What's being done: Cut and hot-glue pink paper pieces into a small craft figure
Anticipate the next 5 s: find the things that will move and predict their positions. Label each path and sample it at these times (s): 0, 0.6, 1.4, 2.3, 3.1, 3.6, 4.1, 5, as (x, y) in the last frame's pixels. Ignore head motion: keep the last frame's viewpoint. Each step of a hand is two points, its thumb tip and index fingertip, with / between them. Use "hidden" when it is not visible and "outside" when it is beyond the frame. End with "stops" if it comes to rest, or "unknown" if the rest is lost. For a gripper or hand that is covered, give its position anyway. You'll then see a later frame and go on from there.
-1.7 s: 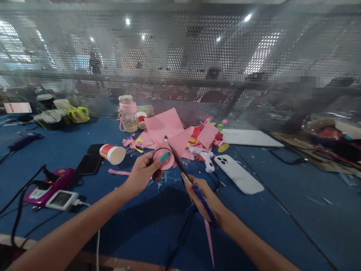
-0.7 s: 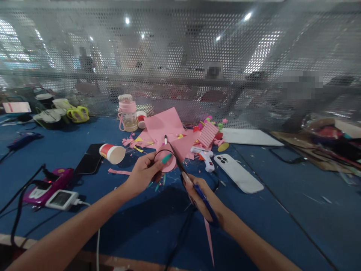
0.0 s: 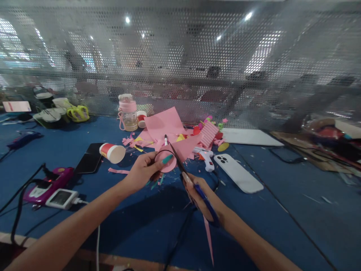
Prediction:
left hand: (170, 159)/(163, 166) (171, 160)/(162, 167) (172, 161)/(164, 156) (169, 159)/(165, 166) (168, 160)/(164, 165) (170, 161)/(167, 166) (169, 162)/(164, 167) (169, 162)/(164, 167)

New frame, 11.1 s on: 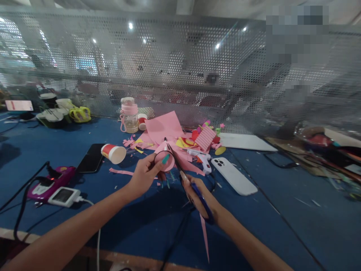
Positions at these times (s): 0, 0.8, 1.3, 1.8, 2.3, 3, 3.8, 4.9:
pink paper offcut: (186, 163) (186, 164) (185, 164) (185, 166) (185, 167) (184, 167) (182, 166) (175, 166)
left hand: (167, 161)/(164, 165) (167, 159)/(165, 162) (165, 159)/(163, 164) (166, 160)/(165, 163) (164, 158)/(163, 163) (168, 161)/(165, 159) (168, 161)/(164, 161) (168, 159)/(164, 157)

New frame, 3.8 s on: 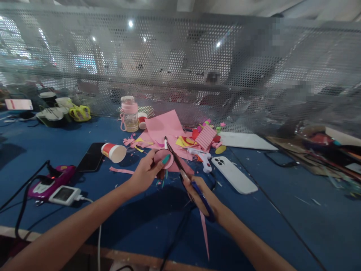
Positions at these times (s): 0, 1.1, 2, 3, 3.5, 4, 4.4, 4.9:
blue-handled scissors: (188, 180) (189, 179) (190, 179) (188, 172) (185, 168) stops
pink paper circle: (163, 159) (162, 157) (160, 158) (158, 155) (156, 159) (174, 174) (171, 173) (168, 171)
pink paper offcut: (182, 165) (175, 164) (172, 168) (165, 182) (165, 182) (162, 180) (148, 159) (147, 158)
left hand: (168, 160)/(164, 160) (168, 158)/(164, 156) (166, 159)/(162, 158) (164, 157)/(161, 153) (162, 164)/(161, 155) (172, 204)/(179, 170) (161, 167)/(162, 151) (168, 189)/(173, 170)
right hand: (180, 174)/(186, 188) (180, 174)/(184, 187) (184, 176)/(193, 190) (181, 173)/(193, 182) (184, 162)/(191, 159) (195, 155)/(207, 157) (194, 156)/(203, 162) (197, 156)/(202, 162)

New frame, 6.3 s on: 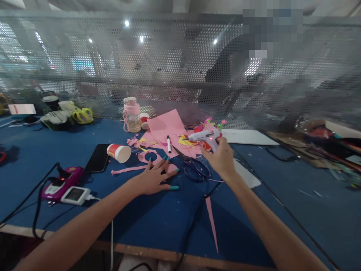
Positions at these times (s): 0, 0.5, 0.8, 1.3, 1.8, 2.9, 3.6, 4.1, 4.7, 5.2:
white hot glue gun: (207, 136) (191, 150) (188, 151) (186, 152) (187, 153) (188, 153) (205, 152) (201, 154) stops
bunch of small pink paper flowers: (134, 142) (134, 142) (134, 142) (134, 142) (134, 142) (134, 142) (134, 142) (134, 142) (152, 135) (187, 143)
right hand: (202, 146)/(212, 139) (198, 159)/(199, 153) (197, 160)/(195, 156) (197, 160)/(194, 157) (198, 160)/(194, 157) (197, 159)/(195, 156) (200, 152)/(212, 152) (145, 143)/(149, 140) (153, 139)/(148, 128) (184, 148)/(189, 142)

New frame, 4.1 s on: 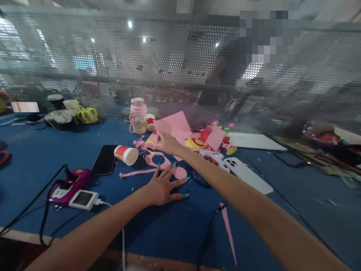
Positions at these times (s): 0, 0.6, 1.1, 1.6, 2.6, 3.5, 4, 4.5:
bunch of small pink paper flowers: (140, 144) (159, 136) (198, 146) (203, 147) (194, 157) (185, 163) stops
right hand: (153, 145)/(157, 141) (161, 141)/(157, 129) (196, 151)/(200, 145) (213, 143)/(203, 143) (193, 148)/(200, 156) (182, 155)/(189, 161) stops

